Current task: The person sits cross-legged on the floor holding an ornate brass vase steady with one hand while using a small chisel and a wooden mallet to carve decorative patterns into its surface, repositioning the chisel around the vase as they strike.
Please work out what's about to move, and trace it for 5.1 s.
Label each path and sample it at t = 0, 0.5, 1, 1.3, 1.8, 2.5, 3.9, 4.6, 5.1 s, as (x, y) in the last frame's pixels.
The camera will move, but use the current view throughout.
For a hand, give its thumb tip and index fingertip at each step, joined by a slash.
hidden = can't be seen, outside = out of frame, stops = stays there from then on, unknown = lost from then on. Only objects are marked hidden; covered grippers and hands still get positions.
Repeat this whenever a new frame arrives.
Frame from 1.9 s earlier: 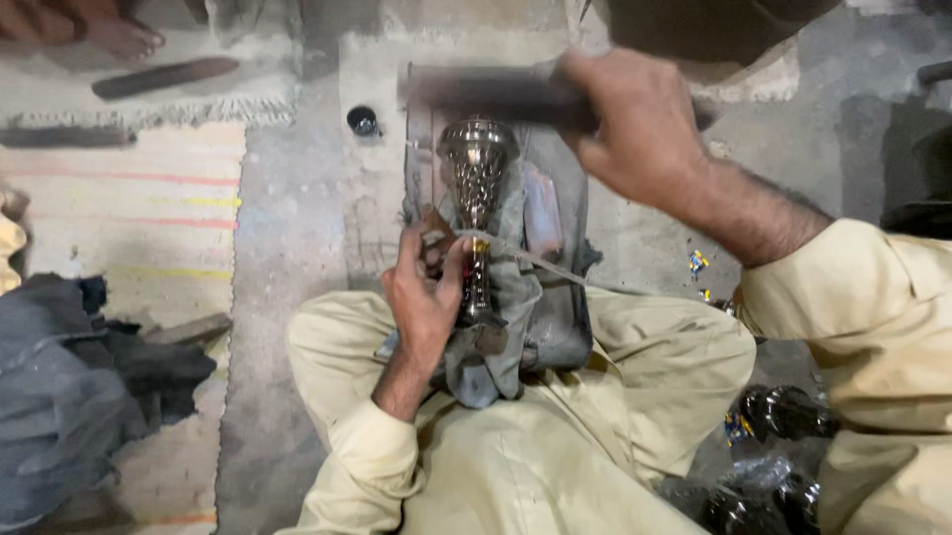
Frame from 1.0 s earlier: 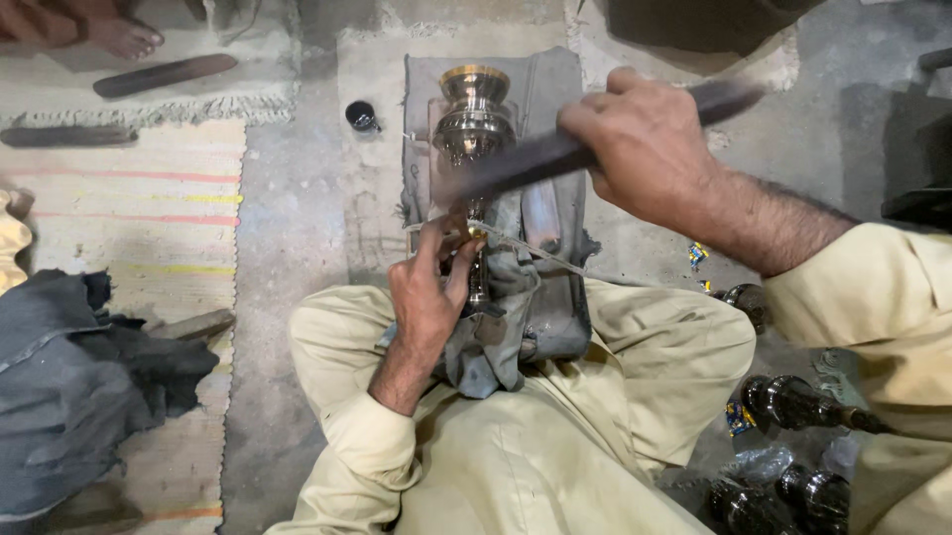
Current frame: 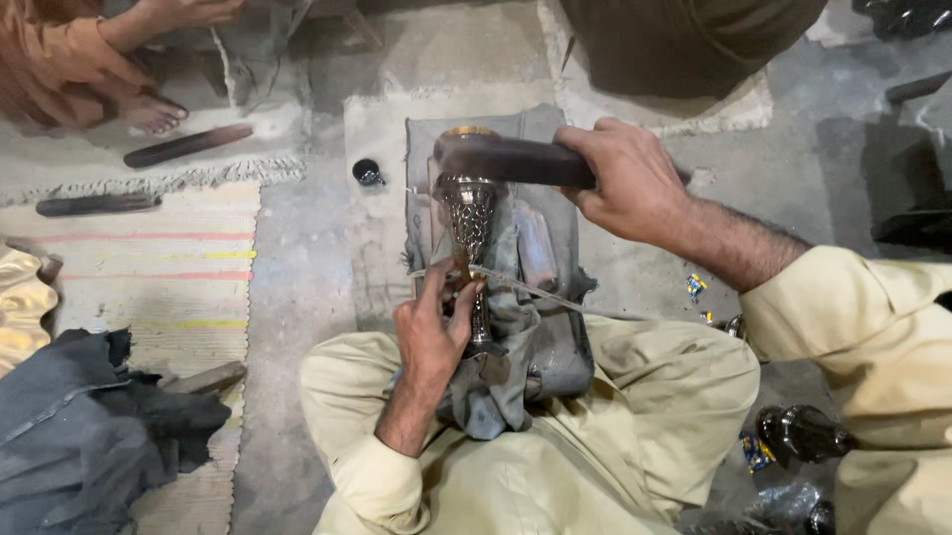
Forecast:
dark wooden mallet stick: (562, 165) (594, 177) (574, 208) (573, 228) (560, 201) (571, 206) (622, 197) (635, 203) (642, 202)
small chisel: (461, 267) (460, 269) (455, 269) (442, 277) (459, 280) (473, 263) (485, 261) stops
left hand: (474, 284)/(454, 258) (475, 283)/(453, 261) (468, 285)/(451, 258) (456, 286)/(436, 272) (473, 291)/(451, 266) (481, 283)/(470, 254) (494, 282)/(480, 245) stops
right hand: (568, 188)/(564, 157) (587, 189)/(567, 173) (579, 221)/(558, 201) (578, 246)/(564, 223) (561, 215)/(545, 187) (585, 235)/(579, 206) (618, 211)/(598, 187) (636, 218)/(618, 191) (639, 214)/(618, 197)

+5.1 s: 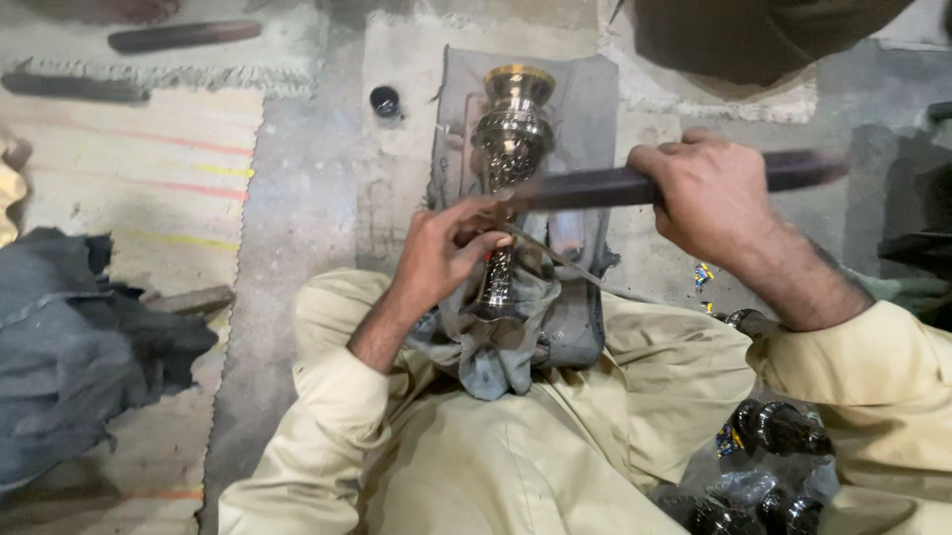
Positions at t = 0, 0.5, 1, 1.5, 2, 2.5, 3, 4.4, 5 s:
dark wooden mallet stick: (672, 181) (644, 196) (650, 184) (678, 153) (664, 216) (662, 212) (635, 199) (644, 183) (603, 244)
small chisel: (498, 220) (511, 225) (511, 228) (518, 229) (516, 234) (510, 226) (508, 231) (507, 232) (495, 231)
left hand: (504, 237)/(502, 196) (509, 250)/(507, 211) (508, 253)/(513, 210) (511, 253)/(521, 206) (513, 256)/(519, 211) (509, 252)/(509, 210) (511, 257)/(503, 218) (505, 258)/(502, 216) (502, 260)/(493, 213)
right hand: (667, 193)/(649, 172) (639, 213)/(630, 183) (638, 202)/(647, 182) (640, 196)/(661, 175) (662, 233)/(654, 207) (658, 228)/(645, 202) (631, 212)/(626, 184) (644, 202)/(655, 184) (596, 275)/(606, 251)

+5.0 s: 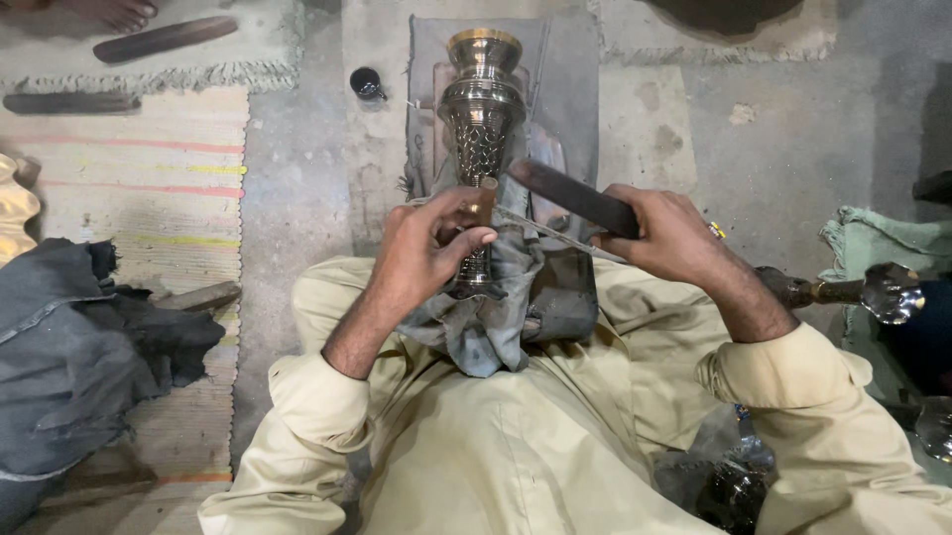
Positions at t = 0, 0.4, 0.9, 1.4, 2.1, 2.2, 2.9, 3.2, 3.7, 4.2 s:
dark wooden mallet stick: (602, 211) (618, 163) (632, 180) (637, 157) (673, 146) (659, 195) (623, 227) (624, 176) (650, 146) (640, 136)
small chisel: (485, 207) (486, 207) (494, 206) (502, 213) (511, 219) (509, 221) (490, 211) (484, 213) (497, 206) (498, 213)
left hand: (494, 235)/(481, 188) (484, 238)/(473, 198) (495, 235)/(488, 194) (501, 239)/(503, 194) (503, 245)/(506, 202) (502, 245)/(511, 203) (492, 237)/(488, 194) (488, 232)/(484, 193) (499, 234)/(488, 193) (497, 236)/(494, 194)
right hand: (597, 244)/(606, 218) (606, 190)/(619, 160) (633, 194)/(620, 169) (627, 184)/(643, 168) (641, 190)/(658, 152) (662, 205)/(651, 181) (613, 256)/(630, 233) (611, 201)/(627, 174) (650, 163)/(635, 139) (635, 162)/(637, 128)

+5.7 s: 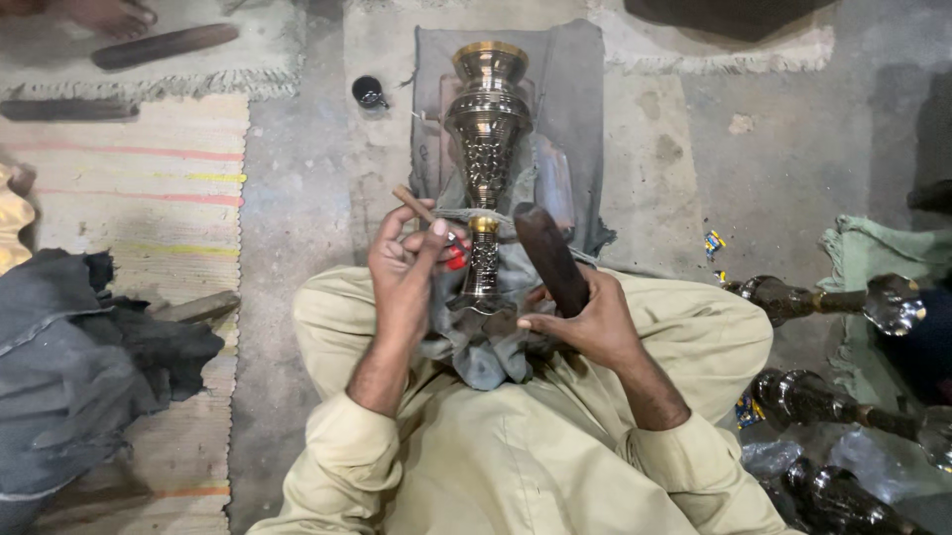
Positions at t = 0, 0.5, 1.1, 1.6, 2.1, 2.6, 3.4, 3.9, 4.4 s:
dark wooden mallet stick: (559, 273) (514, 278) (594, 235) (606, 171) (607, 134) (629, 155) (602, 153) (588, 130) (592, 130)
small chisel: (424, 213) (423, 202) (467, 213) (475, 213) stops
left hand: (439, 224)/(433, 202) (443, 218)/(428, 192) (481, 231)/(463, 191) (485, 235)/(462, 208) stops
right hand: (519, 322)/(533, 285) (500, 314)/(520, 291) (579, 267)/(568, 238) (598, 176)/(595, 160) (611, 163)/(607, 144) (622, 161)/(613, 136) (592, 158)/(591, 141) (592, 154)/(595, 130) (608, 154)/(597, 128)

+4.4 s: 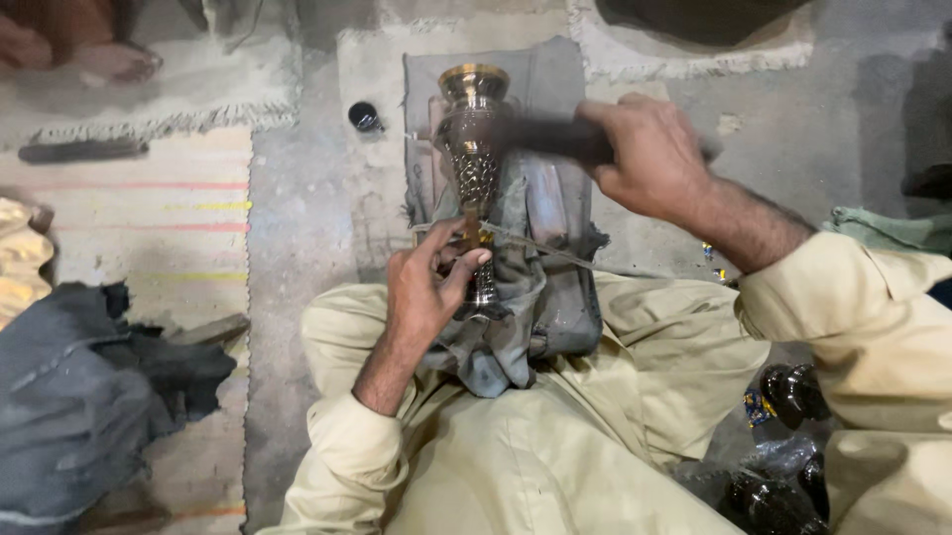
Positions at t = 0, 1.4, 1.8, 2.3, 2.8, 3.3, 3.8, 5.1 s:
dark wooden mallet stick: (580, 140) (607, 150) (606, 128) (611, 139) (597, 177) (601, 219) (627, 205) (657, 204)
small chisel: (472, 230) (472, 223) (474, 223) (475, 223) (437, 213) (506, 216) (512, 217) (519, 227)
left hand: (483, 251)/(463, 216) (482, 244)/(465, 204) (484, 246)/(467, 207) (479, 249)/(466, 211) (454, 233)/(444, 202) (503, 244)/(507, 202) (502, 245)/(509, 204) (504, 249)/(520, 212)
right hand: (597, 162)/(585, 138) (623, 165)/(603, 145) (607, 146)/(604, 118) (613, 151)/(603, 123) (603, 213)/(607, 188) (599, 248)/(610, 228) (629, 217)/(633, 196) (652, 225)/(665, 207)

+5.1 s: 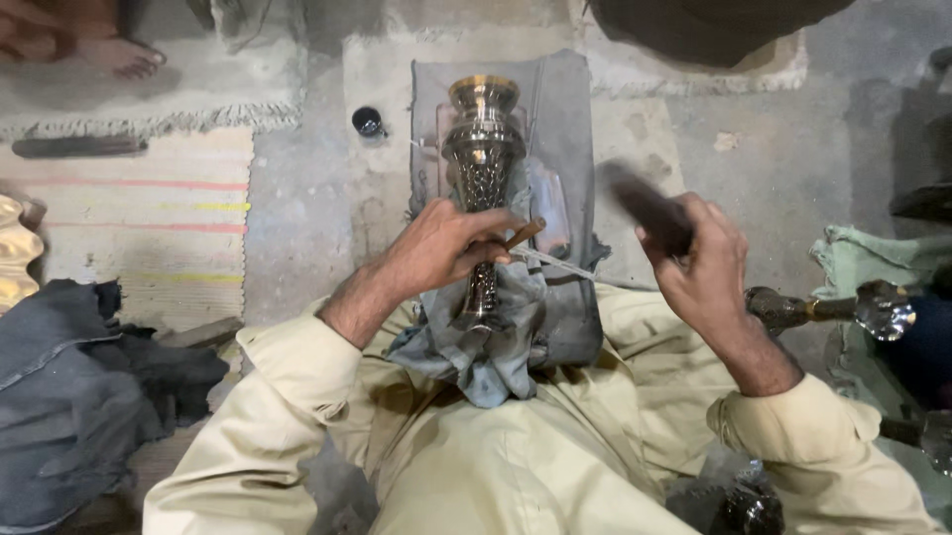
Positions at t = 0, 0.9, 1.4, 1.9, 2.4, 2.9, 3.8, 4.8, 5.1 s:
dark wooden mallet stick: (657, 217) (626, 247) (644, 231) (643, 215) (685, 189) (677, 196) (650, 223) (665, 203) (673, 232)
right hand: (652, 238)/(665, 220) (621, 277)/(632, 256) (646, 234)/(640, 215) (642, 223)/(655, 205) (653, 226)/(660, 206) (658, 234)/(665, 217) (653, 222)/(643, 206) (664, 226)/(662, 201) (669, 244)/(659, 215)

